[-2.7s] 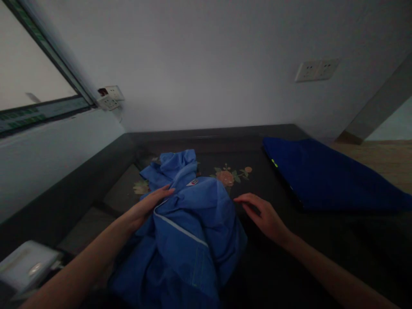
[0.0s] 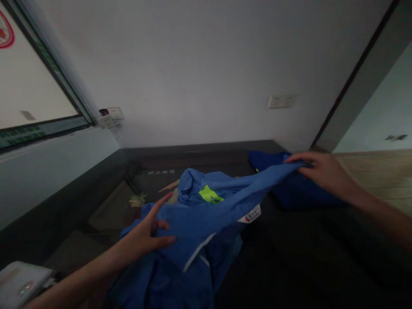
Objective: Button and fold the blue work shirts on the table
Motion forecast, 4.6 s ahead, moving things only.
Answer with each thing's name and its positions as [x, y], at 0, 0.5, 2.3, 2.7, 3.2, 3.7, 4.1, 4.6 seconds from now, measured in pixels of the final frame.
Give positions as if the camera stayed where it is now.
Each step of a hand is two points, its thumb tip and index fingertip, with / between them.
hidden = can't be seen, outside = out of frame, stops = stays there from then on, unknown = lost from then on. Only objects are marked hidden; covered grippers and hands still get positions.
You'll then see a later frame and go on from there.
light blue work shirt with neon stripes: [196, 230] [199, 119] [239, 19] [241, 25] [245, 54] [236, 80] [242, 77] [241, 80]

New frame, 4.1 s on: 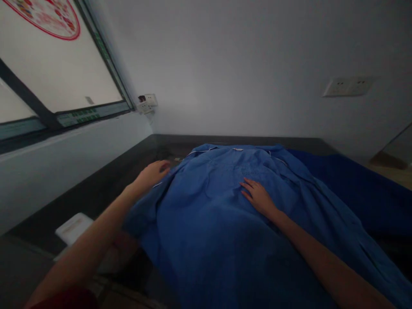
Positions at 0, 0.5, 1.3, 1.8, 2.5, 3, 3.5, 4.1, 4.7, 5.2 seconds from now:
light blue work shirt with neon stripes: [238, 223] [243, 212] [233, 210] [247, 216] [244, 218] [248, 219] [243, 216] [246, 212] [245, 213] [230, 209]
right hand: [243, 191]/[240, 184] [197, 251]/[189, 232] [149, 257]/[147, 232] [238, 193]/[228, 196] [245, 242]/[227, 229] [252, 252]/[242, 250] [367, 278]/[350, 260] [404, 259]/[391, 253] [260, 247]/[255, 249] [263, 264]/[259, 257]

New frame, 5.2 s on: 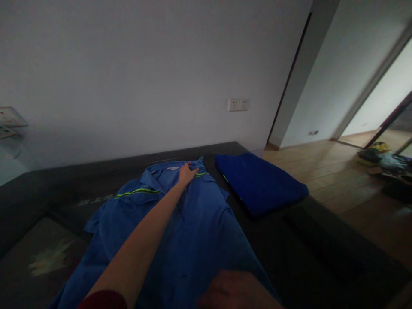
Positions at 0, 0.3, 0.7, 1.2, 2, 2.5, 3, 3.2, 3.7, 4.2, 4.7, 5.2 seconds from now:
light blue work shirt with neon stripes: [174, 240] [174, 229] [173, 229] [180, 244] [171, 258] [180, 246] [171, 250] [171, 250] [175, 235] [177, 239] [180, 240] [181, 241]
left hand: [198, 168]/[192, 165] [201, 165]/[198, 161] [180, 160]/[180, 159] [180, 170]/[178, 163] outside/[157, 308] outside unknown
right hand: outside/[196, 307] [227, 194]/[224, 194] [227, 181]/[222, 177] [232, 163]/[229, 162] outside unknown

